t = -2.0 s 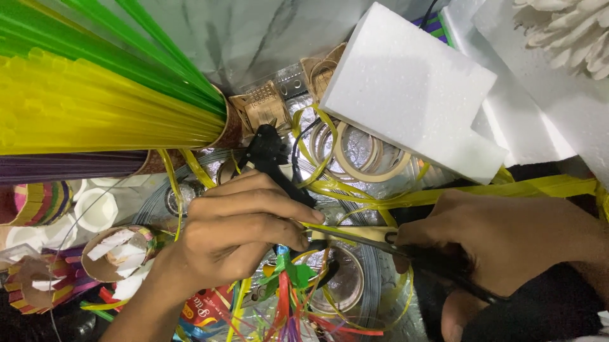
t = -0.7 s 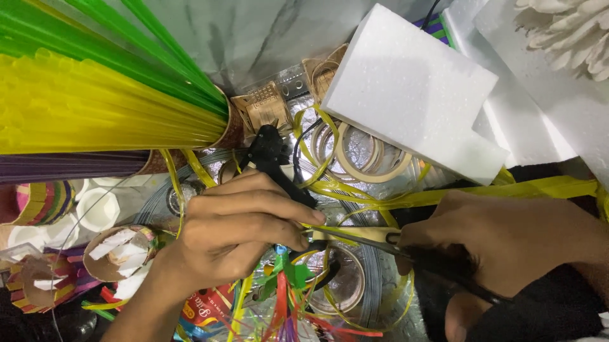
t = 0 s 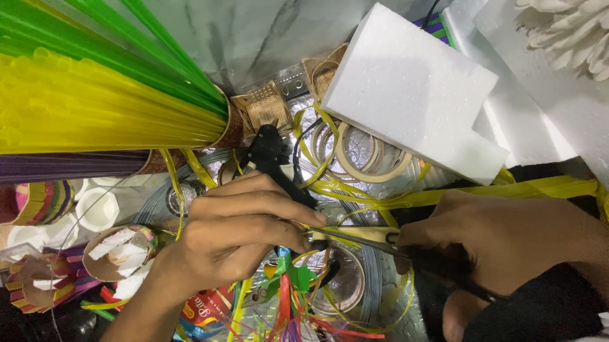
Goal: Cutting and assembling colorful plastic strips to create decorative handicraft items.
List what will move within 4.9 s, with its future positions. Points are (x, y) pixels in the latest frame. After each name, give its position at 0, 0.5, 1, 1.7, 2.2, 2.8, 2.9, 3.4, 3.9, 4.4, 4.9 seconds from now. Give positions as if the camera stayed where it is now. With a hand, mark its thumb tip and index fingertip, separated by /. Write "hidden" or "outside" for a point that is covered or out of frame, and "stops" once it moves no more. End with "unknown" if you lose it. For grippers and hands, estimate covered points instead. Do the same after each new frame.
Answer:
black-handled scissors: (415, 257) (411, 257) (411, 256) (410, 256) (407, 255) (406, 255) (406, 255) (444, 241) (440, 199) (458, 208) (428, 248)
multicolored plastic strip flower: (285, 286) (289, 286) (291, 287) (294, 287) (295, 287) (299, 288) (299, 289) (257, 291) (215, 129) (329, 199) (254, 153)
left hand: (281, 220)/(309, 244) (286, 220)/(309, 245) (281, 211)/(309, 244) (283, 214)/(311, 246) (286, 217)/(312, 248) (287, 214)/(313, 247) (285, 218)/(315, 247) (246, 210)/(274, 229) (261, 209)/(274, 190) (335, 251)/(354, 200) (283, 208)/(299, 217)
right hand: (451, 338)/(397, 273) (446, 337)/(409, 271) (447, 332)/(402, 269) (439, 333)/(395, 270) (444, 333)/(403, 272) (424, 322)/(390, 272) (427, 324)/(390, 272) (468, 332)/(444, 265) (395, 261)/(401, 226) (390, 247)/(384, 210) (413, 270)/(398, 231)

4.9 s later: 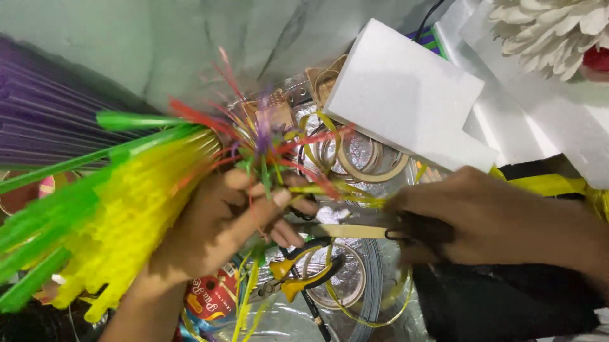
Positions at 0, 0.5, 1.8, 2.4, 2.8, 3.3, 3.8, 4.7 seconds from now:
black-handled scissors: (419, 233) (366, 257) (365, 266) stops
multicolored plastic strip flower: (262, 152) (219, 156) (91, 164) (63, 152) (55, 211) outside hidden hidden
paper cup of yellow and green straws: (133, 195) (133, 195) (97, 61) (111, 83) (102, 143) (130, 150) stops
paper cup of green and purple straws: (67, 128) (67, 128) (67, 128) (67, 128) (67, 128) (67, 128) outside (6, 222)
left hand: (288, 201)/(303, 211) (258, 208)/(262, 248) (191, 227)/(218, 212) (177, 218)/(205, 203) (171, 253)/(199, 239) outside unknown
right hand: (409, 261)/(395, 225) (404, 256)/(369, 245) (191, 155)/(212, 137) (215, 153)/(226, 136) (171, 146)/(183, 139) outside (38, 225)/(54, 184) (92, 185)/(11, 196)

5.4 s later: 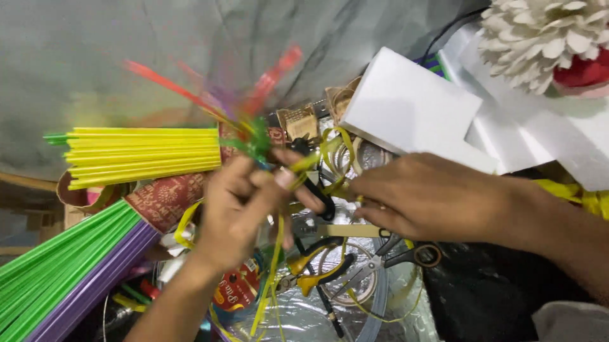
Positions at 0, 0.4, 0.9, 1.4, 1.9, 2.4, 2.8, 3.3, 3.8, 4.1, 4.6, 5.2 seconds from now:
black-handled scissors: (383, 260) (383, 260) (383, 260) (388, 254) (367, 256) (449, 228) (431, 226) (374, 248) stops
multicolored plastic strip flower: (243, 119) (280, 148) (265, 158) (275, 155) (298, 175) (263, 139) (262, 180) (29, 137) outside outside outside outside
paper cup of yellow and green straws: (176, 152) (176, 152) (176, 152) (176, 152) (176, 152) (176, 152) (176, 152) (176, 152) (163, 148) (156, 156) (30, 55) hidden
left hand: (288, 176)/(296, 166) (314, 194)/(318, 199) (303, 199)/(295, 210) (311, 194)/(316, 192) (323, 206)/(320, 219) (288, 180)/(266, 204) (269, 187)/(283, 191) (125, 149)/(149, 150) outside/(25, 173) outside outside (29, 157)/(96, 134)
right hand: (355, 214)/(356, 205) (366, 236)/(364, 234) (366, 232)/(372, 232) (417, 249)/(393, 238) (405, 255)/(382, 250) (444, 253)/(400, 219) (445, 260)/(399, 227) (412, 257)/(396, 247) (201, 165)/(173, 115) (171, 142)/(150, 125) (118, 142)/(125, 41) (67, 52)/outside

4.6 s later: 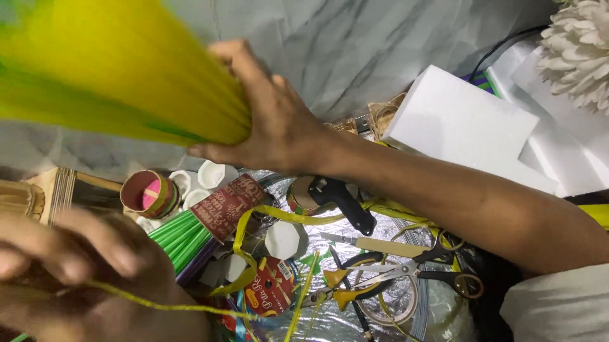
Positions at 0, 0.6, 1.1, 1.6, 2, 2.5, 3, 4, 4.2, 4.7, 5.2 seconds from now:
multicolored plastic strip flower: (55, 178) (76, 164) (23, 252) hidden hidden hidden hidden hidden hidden (319, 175) (261, 159)
paper cup of yellow and green straws: (162, 81) (220, 66) (224, 57) (224, 164) (235, 189) stops
paper cup of green and purple straws: (186, 239) (186, 239) (186, 239) (186, 239) (186, 246) (136, 192) (246, 98) (264, 129) (264, 130) (273, 134) (273, 134)
left hand: (5, 295)/(40, 259) (132, 161)/(177, 143) (188, 186)/(124, 152) (72, 275)/(83, 279) (72, 271)/(88, 273) outside/(26, 284) (105, 290)/(107, 304) (109, 298)/(140, 282) (123, 283)/(143, 285) (329, 213)/(332, 247) (314, 197)/(324, 234)
right hand: (192, 151)/(208, 67) (180, 77)/(205, 29) (183, 86)/(216, 7) (221, 193)/(182, 156) (228, 269)/(180, 228) (212, 213)/(166, 155) (345, 168)/(328, 59) (332, 145)/(319, 93) (335, 149)/(329, 94) (385, 221)/(394, 211) (445, 275)/(426, 262)

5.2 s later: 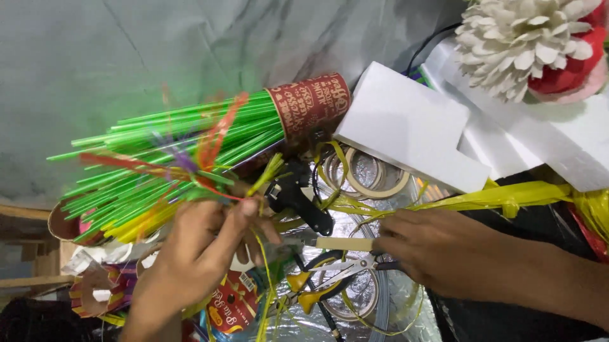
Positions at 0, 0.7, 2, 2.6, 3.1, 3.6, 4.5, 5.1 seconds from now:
black-handled scissors: (369, 263) (457, 261) (408, 241) (434, 237) (429, 243) (419, 232) (401, 229) (399, 232)
multicolored plastic strip flower: (195, 171) (219, 160) (266, 296) (317, 271) (297, 277) (300, 267) (305, 263) (305, 260)
left hand: (256, 205)/(273, 242) (262, 205)/(274, 215) (270, 241)/(272, 232) (317, 223)/(309, 223) (303, 221)/(296, 213) (307, 222)/(309, 212) (311, 216)/(319, 212) (306, 212)/(321, 209)
right hand: (399, 264)/(381, 253) (433, 281)/(388, 248) (415, 292)/(372, 247) (460, 289)/(426, 263) (452, 301)/(414, 253) (448, 287)/(399, 254) (429, 270)/(377, 255) (424, 284)/(374, 256)

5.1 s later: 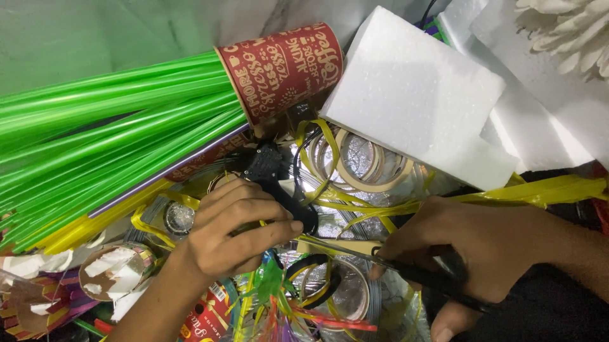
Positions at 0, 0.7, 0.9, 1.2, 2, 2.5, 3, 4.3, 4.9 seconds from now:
left hand: (278, 233)/(300, 223) (291, 229)/(300, 225) (295, 231)/(301, 226) (295, 231)/(301, 225) (291, 233)/(303, 223) (295, 235)/(302, 225) (298, 237)/(300, 226) (302, 235)/(300, 231) (282, 233)/(301, 231)
right hand: (434, 338)/(367, 278) (429, 341)/(368, 284) outside/(370, 286) outside/(370, 287) (431, 340)/(372, 281) (427, 340)/(366, 281) (425, 336)/(366, 278) (424, 338)/(375, 274) (419, 334)/(367, 274)

